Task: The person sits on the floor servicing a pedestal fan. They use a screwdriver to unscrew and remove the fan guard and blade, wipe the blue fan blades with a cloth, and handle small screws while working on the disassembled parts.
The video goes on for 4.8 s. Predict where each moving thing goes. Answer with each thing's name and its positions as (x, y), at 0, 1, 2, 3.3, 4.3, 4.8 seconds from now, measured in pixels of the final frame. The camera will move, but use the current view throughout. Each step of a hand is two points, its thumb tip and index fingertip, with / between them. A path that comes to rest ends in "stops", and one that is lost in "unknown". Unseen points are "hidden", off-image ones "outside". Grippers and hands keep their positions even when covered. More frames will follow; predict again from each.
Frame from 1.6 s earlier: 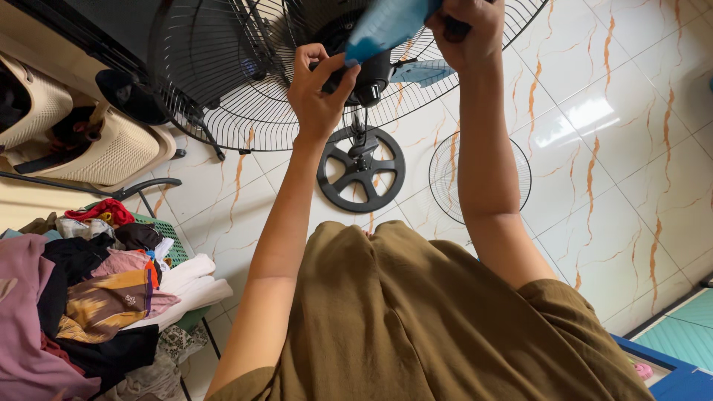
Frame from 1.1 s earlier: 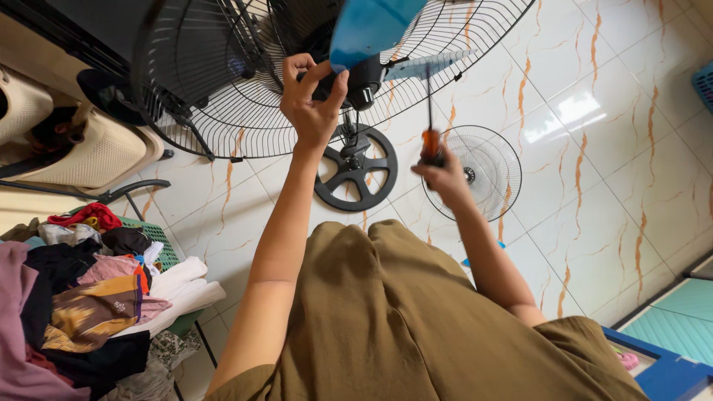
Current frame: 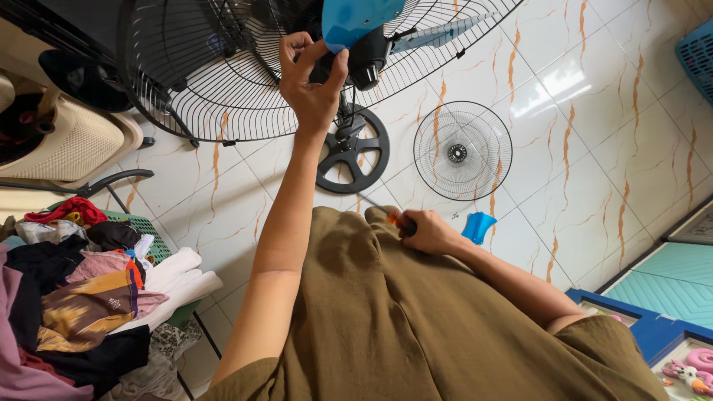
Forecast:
screwdriver with orange and black handle: (390, 215) (446, 91) (462, 97) (461, 116) (449, 115) (502, 152)
blue fan blade: (356, 17) (376, 10) (426, 31) (368, 228) (370, 226) (330, 215)
left hand: (345, 53)/(335, 44) (343, 43)/(336, 39) (349, 64)/(361, 54) (400, 166)/(427, 144) (416, 159)/(409, 152) (389, 140)/(392, 138)
right hand: (404, 242)/(404, 227) (422, 119)/(423, 106) (455, 131)/(432, 107) (457, 152)/(423, 120) (434, 157)/(410, 119) (429, 157)/(435, 157)

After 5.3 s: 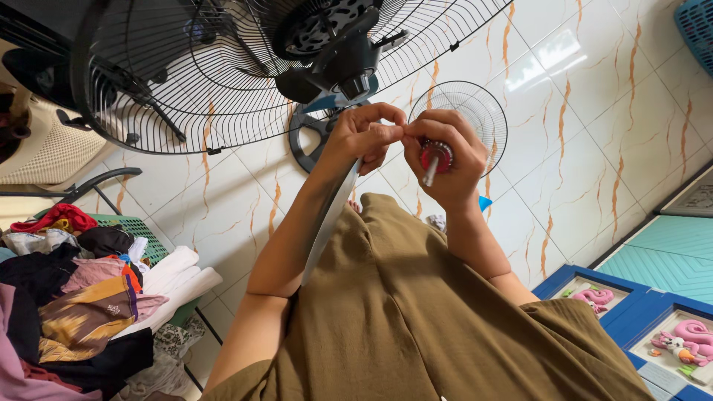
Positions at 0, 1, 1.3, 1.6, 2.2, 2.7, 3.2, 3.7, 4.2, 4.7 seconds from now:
screwdriver with orange and black handle: (435, 159) (528, 138) (531, 147) (450, 148) (437, 127) (453, 103) (418, 84) (514, 85) (460, 107) (430, 70)
blue fan blade: (332, 217) (377, 195) (387, 154) (399, 159) (400, 151) (396, 108) (423, 98) (449, 53) (501, 14) outside
small metal screw: (403, 130) hidden hidden (401, 141) (400, 126) (394, 104) (387, 81) (381, 57) hidden hidden
left hand: (395, 128)/(403, 129) (356, 148)/(364, 134) (379, 130)/(376, 120) (394, 141)/(399, 124) (395, 140)/(390, 107) (324, 70)/(317, 44) (408, 79)/(409, 56) (378, 71)/(376, 60) (382, 87)/(380, 78) (366, 75)/(357, 63)
right hand: (405, 134)/(414, 127) (468, 143)/(474, 136) (457, 147)/(467, 141) (406, 143)/(415, 135) (403, 130)/(413, 113) (426, 87)/(435, 84) (433, 71)/(428, 63) (471, 67)/(494, 71) (406, 95)/(468, 66) (383, 62)/(456, 18)

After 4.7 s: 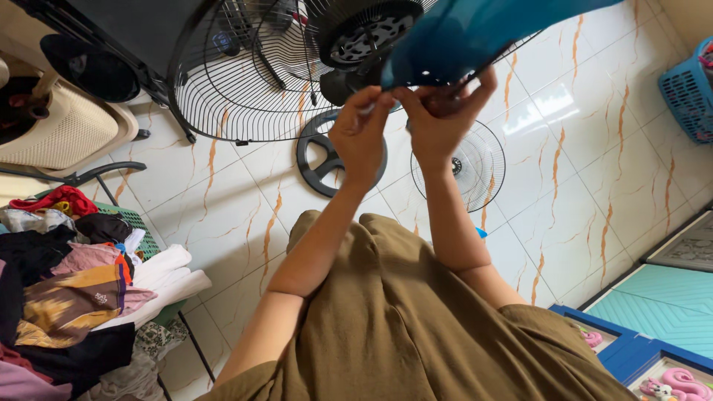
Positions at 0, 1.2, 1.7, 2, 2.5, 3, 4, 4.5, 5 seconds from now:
screwdriver with orange and black handle: (446, 102) (484, 109) (475, 102) (478, 90) (495, 75) (501, 79) (452, 120) (423, 122) (421, 122)
blue fan blade: (479, 31) (558, 68) (541, 52) (540, 34) (548, 17) (566, 18) (439, 5) (423, 18) (441, 19)
black pedestal fan head with rear guard and hub: (368, 56) (305, 18) (287, 20) (292, 29) (317, 35) (311, 29) (330, 22) (359, 34) (362, 30)
left hand: (386, 100)/(379, 88) (416, 95)/(405, 88) (407, 93)/(394, 87) (413, 86)/(400, 83) (427, 81)/(415, 76) (424, 84)/(413, 69) (373, 60)/(368, 53) (359, 63)/(356, 55) (358, 65)/(355, 60)
right hand: (403, 90)/(475, 60) (446, 87)/(521, 58) (431, 81)/(507, 47) (437, 71)/(510, 31) (456, 64)/(525, 20) (474, 55)/(525, 25) (445, 154)/(459, 113) (427, 144)/(437, 113) (425, 141)/(432, 112)

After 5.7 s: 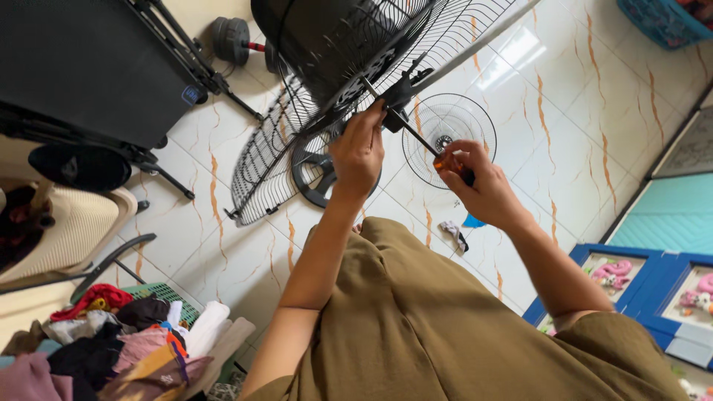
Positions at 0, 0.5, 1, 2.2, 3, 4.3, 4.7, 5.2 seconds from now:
screwdriver with orange and black handle: (438, 157) (449, 162) (452, 160) (441, 168) (440, 170) (436, 168) (430, 176) (469, 244)
blue fan blade: (479, 42) (462, 57) (456, 56) (434, 58) (438, 61) (435, 60) (438, 70) (419, 88)
black pedestal fan head with rear guard and hub: (384, 95) (392, 97) (393, 97) (390, 102) (388, 107) (382, 103) (384, 108) (378, 118)
left hand: (381, 114)/(380, 103) (391, 118)/(388, 107) (391, 114)/(387, 105) (379, 124)/(375, 113) (377, 129)/(372, 121) (370, 124)/(364, 121) (371, 127)/(368, 117) (364, 174)/(358, 154)
right hand: (442, 180)/(449, 149) (453, 192)/(470, 157) (461, 194)/(482, 163) (449, 199)/(475, 174) (450, 201)/(468, 175) (459, 185)/(450, 171) (451, 196)/(442, 183) (454, 247)/(453, 241)

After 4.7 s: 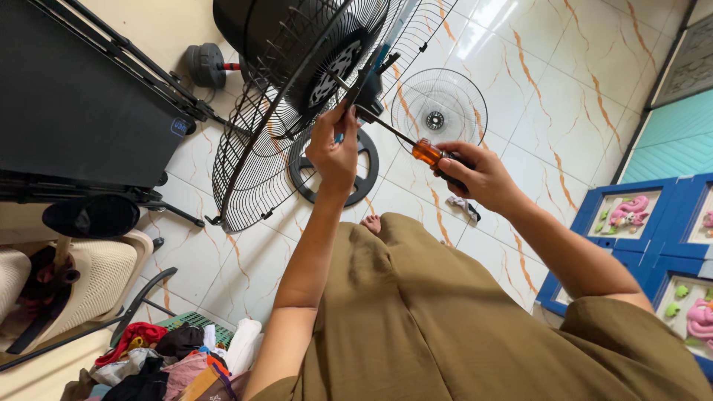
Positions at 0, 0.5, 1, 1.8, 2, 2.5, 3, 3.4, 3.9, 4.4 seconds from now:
screwdriver with orange and black handle: (419, 147) (473, 206) (500, 233) (476, 213) (468, 206) (459, 194) (484, 192) (489, 178) (455, 167) (455, 123)
blue fan blade: (394, 33) (379, 55) stops
left hand: (351, 110)/(345, 102) (354, 158)/(344, 140) (408, 204)/(411, 201) (460, 202)/(460, 204) (449, 209)/(448, 212) (423, 222)/(422, 226) (440, 210)/(439, 212) (426, 179)/(427, 177) (382, 183)/(386, 178) (346, 127)/(341, 113)
right hand: (444, 161)/(433, 151) (459, 212)/(457, 206) (488, 221)/(481, 231) (467, 202)/(466, 203) (461, 196)/(462, 197) (453, 185)/(456, 189) (472, 184)/(471, 184) (471, 175)/(470, 172) (430, 171)/(428, 167) (416, 132)/(417, 125)

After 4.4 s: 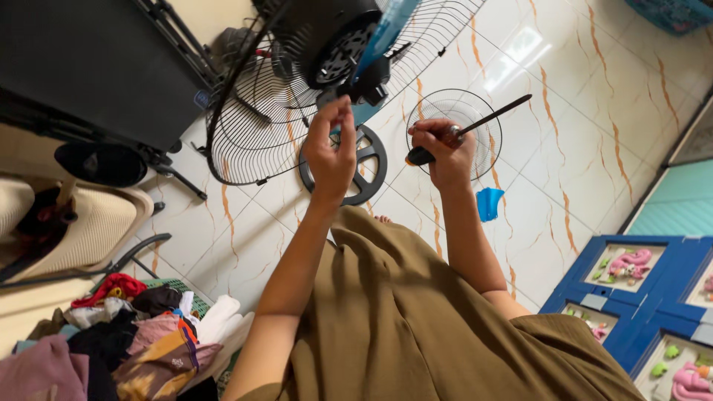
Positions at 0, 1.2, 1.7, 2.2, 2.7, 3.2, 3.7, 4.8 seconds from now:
screwdriver with orange and black handle: (459, 133) (415, 70) (413, 75) (392, 64) (397, 59) (400, 56) (415, 39) (435, 116)
blue fan blade: (384, 33) (314, 47) (332, 39) (356, 25) (370, 12) (379, 7) (387, 1) outside
black pedestal fan head with rear guard and hub: (359, 76) (354, 77) (357, 73) (357, 75) (362, 72) (363, 68) (365, 63) (371, 63)
left hand: (350, 116)/(347, 100) (325, 81)/(314, 77) (332, 75)/(319, 69) (347, 73)/(339, 81) (357, 70)/(348, 70) (362, 69)/(352, 70) (370, 66)/(358, 58) (373, 72)/(365, 65)
right hand: (419, 135)/(422, 128) (382, 70)/(387, 64) (380, 69)/(387, 61) (359, 67)/(364, 59) (366, 66)/(375, 60) (371, 66)/(381, 60) (377, 62)/(400, 55) (438, 136)/(445, 103)

